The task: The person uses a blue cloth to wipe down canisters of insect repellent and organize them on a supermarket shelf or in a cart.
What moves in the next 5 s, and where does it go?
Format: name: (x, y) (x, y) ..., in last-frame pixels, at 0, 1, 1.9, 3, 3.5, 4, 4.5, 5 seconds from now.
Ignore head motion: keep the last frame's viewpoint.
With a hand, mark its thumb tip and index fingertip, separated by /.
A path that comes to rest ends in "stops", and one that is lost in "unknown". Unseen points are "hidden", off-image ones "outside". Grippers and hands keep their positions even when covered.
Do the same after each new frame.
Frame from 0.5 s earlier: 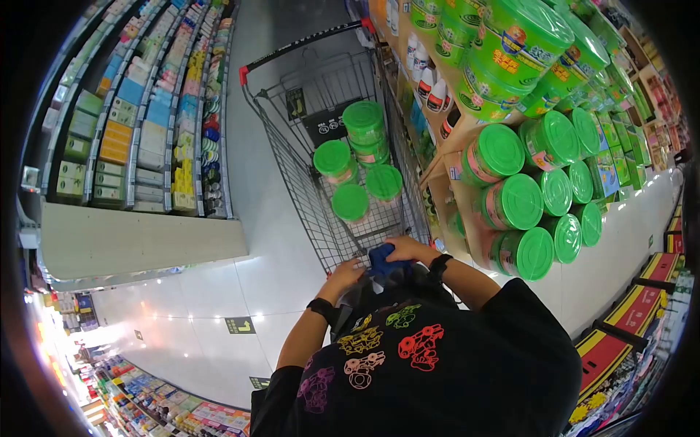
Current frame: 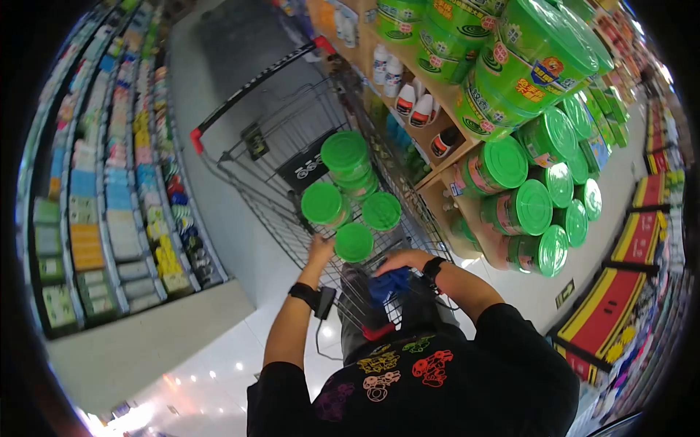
green and pink repellent canister: (325, 205) (323, 207) (347, 226) (502, 409) (427, 403) (386, 435) (362, 413) (355, 406)
blue cloth: (388, 284) (325, 243) (357, 267) hidden outside outside outside outside
left hand: (332, 238)/(322, 233) (318, 183)/(318, 193) (333, 198)/(346, 208) (474, 402)/(491, 361) (414, 407)/(435, 374) (468, 423)/(488, 392) (356, 408)/(369, 377) (345, 405)/(358, 377)
right hand: (375, 275)/(385, 270) (325, 230)/(348, 209) (358, 247)/(381, 216) (495, 430)/(527, 425) outside outside outside outside

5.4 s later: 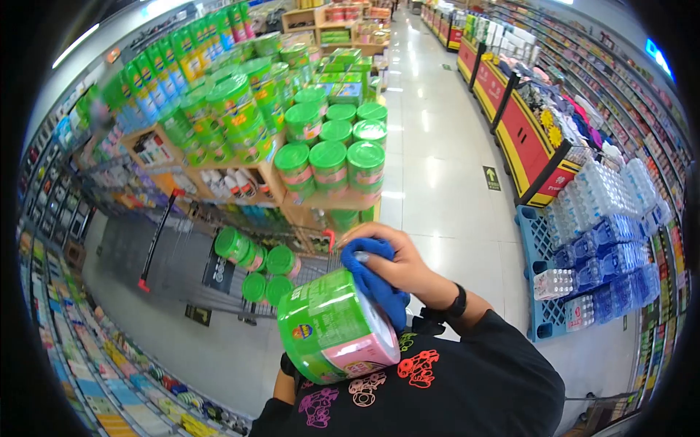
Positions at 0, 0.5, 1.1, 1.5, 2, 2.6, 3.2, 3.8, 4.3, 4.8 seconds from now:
green and pink repellent canister: (337, 326) (378, 275) (406, 217) (415, 212) (425, 222) (357, 222) (303, 239) (341, 244) (438, 217) (503, 155)
blue cloth: (375, 279) (424, 230) (482, 199) (480, 202) (455, 228) (409, 273) (366, 293) (385, 295) (470, 236) (538, 191)
left hand: (326, 332)/(315, 304) (373, 310)/(363, 280) (393, 206)/(410, 196) (381, 204)/(404, 188) (394, 211)/(396, 204) (351, 258)/(280, 186) (242, 257)/(271, 223) (325, 274)/(290, 234) (416, 245)/(404, 191) (474, 146)/(487, 146)
right hand: (357, 260)/(344, 245) (415, 228)/(404, 199) (483, 195)/(480, 176) (475, 206)/(478, 177) (445, 250)/(446, 188) (392, 269)/(388, 183) (341, 279)/(344, 197) (360, 268)/(365, 207) (450, 234)/(452, 174) (535, 194)/(537, 143)

